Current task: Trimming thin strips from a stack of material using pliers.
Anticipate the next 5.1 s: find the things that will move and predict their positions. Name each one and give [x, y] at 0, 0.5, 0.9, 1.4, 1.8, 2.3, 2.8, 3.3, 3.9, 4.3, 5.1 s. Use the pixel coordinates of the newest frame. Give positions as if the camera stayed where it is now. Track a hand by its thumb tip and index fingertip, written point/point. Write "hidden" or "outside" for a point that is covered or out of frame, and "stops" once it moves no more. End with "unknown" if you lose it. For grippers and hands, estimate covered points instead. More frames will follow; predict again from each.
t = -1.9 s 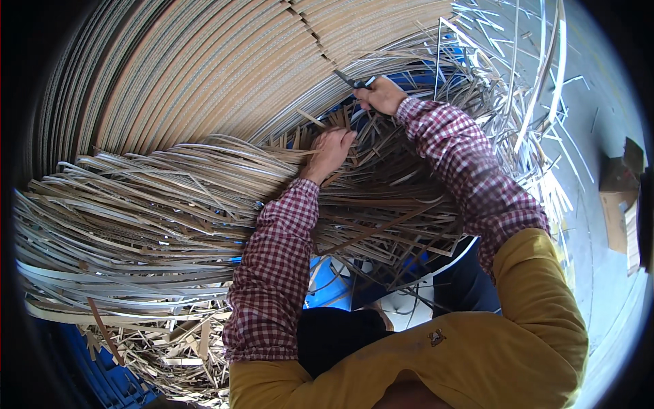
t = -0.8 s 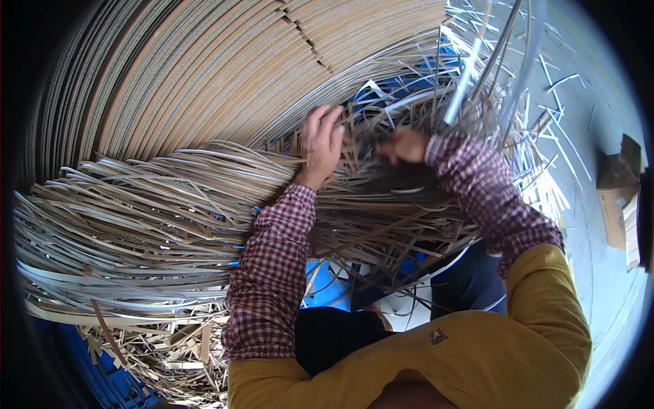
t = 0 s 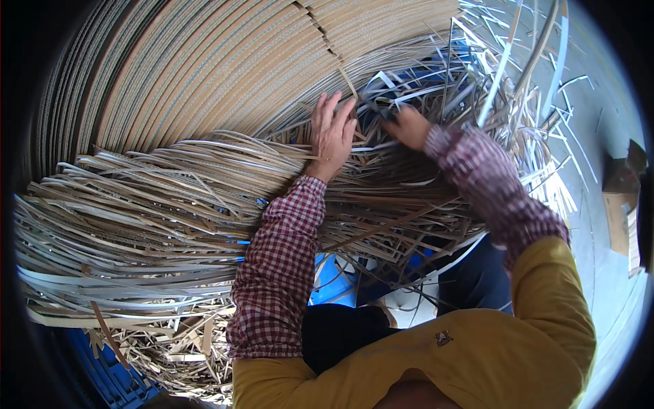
green-handled pliers: [386, 115] [381, 82] [376, 81] [393, 141] [386, 78] [412, 129] [385, 78] [415, 147] [393, 107] [379, 81] [380, 83]
bunch of thin cardboard strips: [345, 186] [354, 182] [356, 183] [356, 184] [359, 177] [356, 180] [355, 182] [359, 181] stops
left hand: [371, 118]/[373, 101] [375, 129]/[359, 141] [375, 130]/[363, 141] [357, 116]/[357, 105] [360, 115]/[355, 121] [368, 115]/[368, 111] [372, 135]/[367, 137] [376, 119]/[373, 125] [364, 116]/[357, 104] [360, 118]/[355, 119] [364, 115]/[361, 106]
right hand: [395, 119]/[397, 114] [379, 92]/[394, 104] [372, 90]/[376, 95] [384, 138]/[388, 134] [371, 86]/[378, 97] [408, 141]/[417, 149] [374, 81]/[387, 101] [412, 152]/[426, 159] [381, 114]/[393, 124] [374, 91]/[380, 97] [373, 89]/[383, 100]

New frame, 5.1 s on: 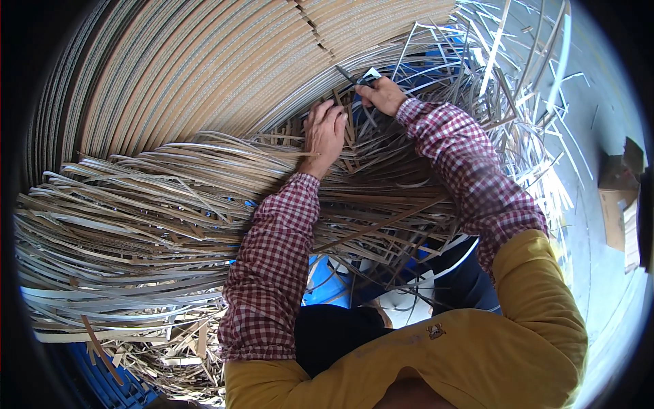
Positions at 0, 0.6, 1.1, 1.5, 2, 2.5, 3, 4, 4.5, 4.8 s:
green-handled pliers: [359, 83] [379, 92] [369, 124] [367, 83] [372, 102] [372, 117] [367, 79] [392, 144] [360, 78] [388, 130]
left hand: [343, 116]/[340, 107] [360, 128]/[350, 140] [343, 116]/[341, 100] [346, 120]/[342, 120] [335, 107]/[333, 99] [344, 104]/[340, 90] [343, 121]/[338, 116] [351, 123]/[349, 119] [348, 126]/[346, 124] [336, 113]/[332, 98]
right hand: [351, 89]/[362, 99] [377, 101]/[390, 114] [373, 130]/[380, 128] [361, 94]/[370, 102] [369, 110]/[371, 113] [372, 122]/[376, 118] [360, 87]/[371, 97] [392, 150]/[395, 149] [350, 83]/[360, 95] [371, 133]/[372, 128]

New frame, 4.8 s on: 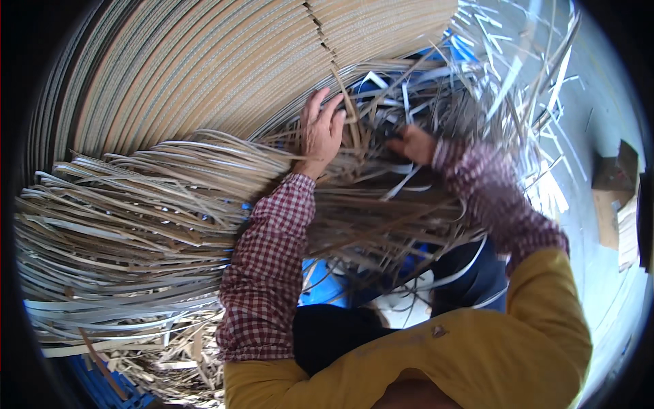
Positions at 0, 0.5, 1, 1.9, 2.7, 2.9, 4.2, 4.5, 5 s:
green-handled pliers: [389, 133] [397, 104] [358, 86] [378, 79] [381, 132] [396, 140] [355, 87] [392, 156] [359, 88]
bunch of thin cardboard strips: [337, 184] [338, 184] [337, 185] [338, 201] [331, 218] [334, 210] stops
left hand: [337, 114]/[333, 100] [343, 133]/[337, 131] [340, 121]/[338, 112] [355, 159]/[354, 144] [336, 156]/[332, 133] [343, 138]/[345, 125] [330, 144]/[323, 127] [336, 133]/[337, 118] [339, 144]/[339, 136]
right hand: [372, 136]/[373, 131] [395, 111]/[406, 121] [357, 94]/[364, 105] [376, 98]/[386, 100] [376, 134]/[377, 129] [394, 163]/[399, 163] [350, 89]/[358, 106] [391, 166]/[401, 171] [352, 93]/[365, 106]

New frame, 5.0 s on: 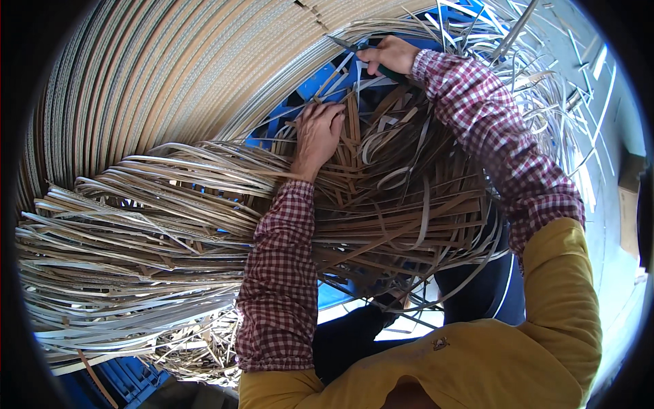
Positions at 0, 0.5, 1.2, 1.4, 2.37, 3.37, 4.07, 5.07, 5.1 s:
green-handled pliers: [362, 49] [381, 115] [358, 51] [390, 114] [364, 44] [359, 48] [401, 85] [362, 54] [360, 53]
bunch of thin cardboard strips: [337, 195] [340, 192] [340, 192] [333, 192] [343, 184] stops
left hand: [342, 116]/[342, 107] [333, 103]/[330, 85] [329, 108]/[329, 94] [328, 101]/[321, 81] [340, 113]/[332, 100] [339, 112]/[334, 103] [347, 109]/[344, 108] stops
right hand: [353, 56]/[370, 70] [379, 120]/[395, 129] [347, 54]/[361, 71] [376, 109]/[383, 107] [359, 53]/[376, 59] [356, 57]/[372, 66] [407, 97]/[415, 102] [357, 56]/[373, 73] [356, 56]/[372, 73]

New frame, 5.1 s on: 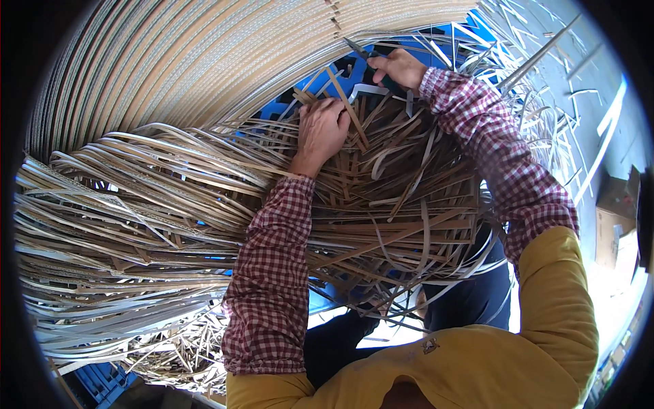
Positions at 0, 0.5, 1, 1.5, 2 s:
green-handled pliers: [368, 58] [365, 57] [389, 108] [368, 60] [388, 105]
left hand: [346, 112]/[343, 107] [344, 112]/[342, 107] [341, 102]/[339, 94] [344, 106]/[338, 103] [336, 97]/[331, 81]
right hand: [365, 61]/[376, 79] [363, 61]/[372, 79] [388, 119]/[399, 132] [367, 64]/[373, 83] [376, 109]/[384, 109]

